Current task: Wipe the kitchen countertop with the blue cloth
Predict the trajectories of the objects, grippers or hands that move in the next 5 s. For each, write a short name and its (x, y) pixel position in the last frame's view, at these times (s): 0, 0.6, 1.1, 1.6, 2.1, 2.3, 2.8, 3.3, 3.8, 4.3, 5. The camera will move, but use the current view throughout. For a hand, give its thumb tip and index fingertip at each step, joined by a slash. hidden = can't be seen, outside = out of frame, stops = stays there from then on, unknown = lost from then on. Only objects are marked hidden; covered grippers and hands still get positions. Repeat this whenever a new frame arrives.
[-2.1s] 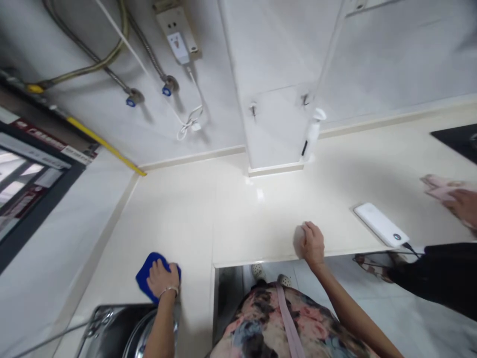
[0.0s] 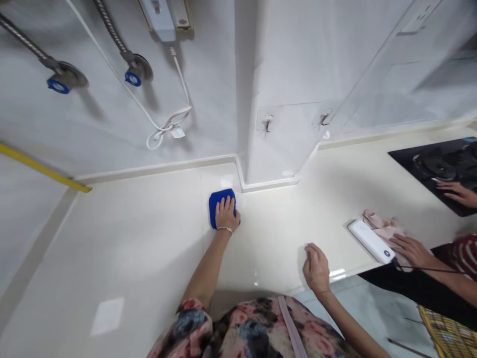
blue cloth: (223, 209) (225, 173) (230, 202) (276, 261) (146, 303) (93, 330) (201, 274) (198, 213) (190, 180) (199, 186) (260, 238)
left hand: (236, 211)/(233, 199) (236, 172)/(234, 165) (244, 206)/(241, 193) (289, 283)/(292, 262) (165, 296)/(156, 281) (120, 307)/(103, 302) (219, 281)/(215, 258) (212, 216)/(210, 203) (204, 177)/(199, 170) (215, 186)/(208, 176) (278, 249)/(271, 228)

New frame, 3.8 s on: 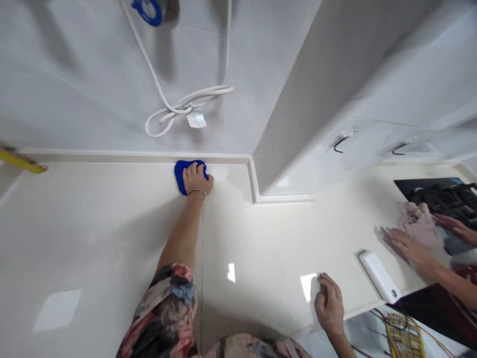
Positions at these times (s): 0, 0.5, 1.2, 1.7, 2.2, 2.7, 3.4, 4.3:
blue cloth: (191, 176) (202, 186) (270, 259) (270, 305) outside outside (179, 296) outside
left hand: (209, 176)/(203, 166) (222, 189)/(214, 175) (288, 275)/(282, 249) (290, 322)/(285, 292) outside/(145, 352) outside (201, 293)/(193, 271) outside

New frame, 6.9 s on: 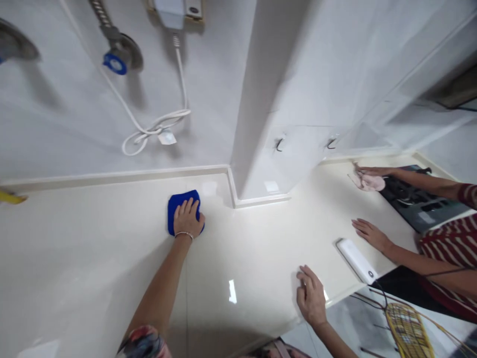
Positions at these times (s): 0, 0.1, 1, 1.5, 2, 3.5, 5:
blue cloth: (185, 213) (183, 205) (185, 210) (213, 251) (277, 261) (296, 228) (275, 237)
left hand: (199, 214)/(197, 201) (198, 205)/(195, 194) (201, 212)/(195, 199) (233, 256)/(225, 236) (282, 269)/(286, 254) (214, 234)/(201, 223) (214, 234)/(202, 223)
right hand: (302, 287)/(297, 277) (302, 287)/(297, 277) (302, 285)/(296, 275) (298, 284)/(293, 272) (300, 283)/(295, 273) (290, 224)/(295, 213) (272, 242)/(268, 224)

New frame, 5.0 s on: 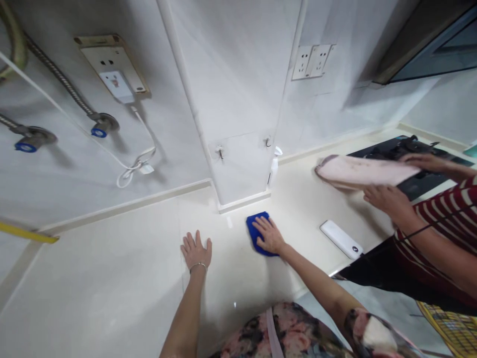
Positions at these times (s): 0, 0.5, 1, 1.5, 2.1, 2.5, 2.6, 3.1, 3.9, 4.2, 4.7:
blue cloth: (262, 234) (256, 222) (225, 244) (266, 243) (281, 221) (277, 211) (272, 215) (249, 248) (251, 244) (251, 249) (186, 262)
left hand: (206, 241)/(196, 233) (208, 242)/(197, 234) (206, 241)/(196, 234) (206, 240)/(196, 233) (206, 241)/(196, 234) (205, 240)/(196, 233) (205, 240)/(196, 233) (207, 242)/(197, 235) (267, 246)/(256, 230) (266, 254)/(258, 235) (202, 262)/(195, 247)
right hand: (259, 238)/(254, 223) (248, 225)/(250, 210) (220, 255)/(216, 236) (263, 250)/(257, 233) (276, 215)/(281, 206) (272, 205)/(277, 197) (266, 209)/(272, 200) (249, 245)/(246, 229) (292, 257)/(286, 245) (294, 258)/(288, 245) (296, 262)/(291, 247)

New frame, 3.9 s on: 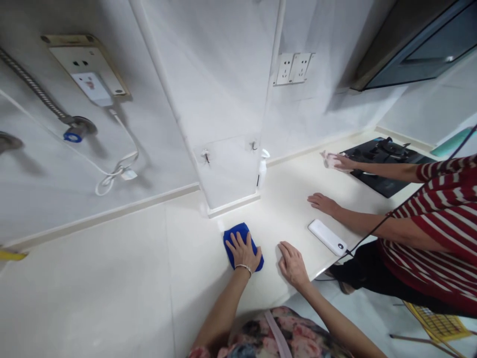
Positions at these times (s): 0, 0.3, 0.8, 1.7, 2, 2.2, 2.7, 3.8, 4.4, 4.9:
blue cloth: (242, 248) (242, 253) (175, 271) (196, 207) (201, 223) (212, 243) (182, 315) (163, 219) (213, 243) (264, 277)
left hand: (258, 248)/(247, 233) (257, 257)/(249, 238) (191, 270)/(184, 254) (203, 202)/(202, 196) (209, 222)/(207, 212) (225, 242)/(222, 229) (193, 317)/(195, 292) (172, 212)/(169, 206) (225, 242)/(221, 229) (279, 283)/(275, 264)

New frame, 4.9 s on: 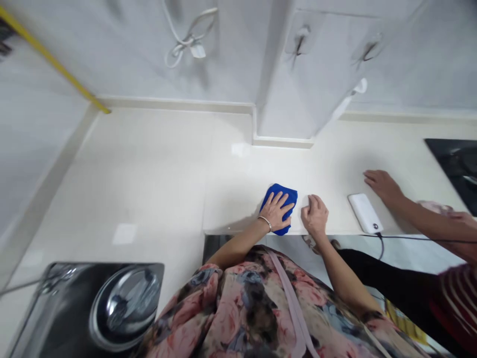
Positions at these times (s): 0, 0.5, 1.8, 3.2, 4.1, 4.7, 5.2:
blue cloth: (279, 209) (199, 228) (156, 229) (182, 216) (273, 203) (255, 190) (241, 148)
left hand: (290, 218)/(294, 205) (206, 229)/(203, 216) (172, 216)/(156, 213) (199, 210)/(185, 202) (196, 170)/(189, 160) (177, 169)/(166, 164) (175, 170)/(163, 163)
right hand: (308, 207)/(309, 196) (307, 208)/(308, 196) (303, 204)/(304, 193) (304, 207)/(306, 195) (279, 201)/(288, 187) (247, 195)/(247, 180) (232, 152)/(233, 139)

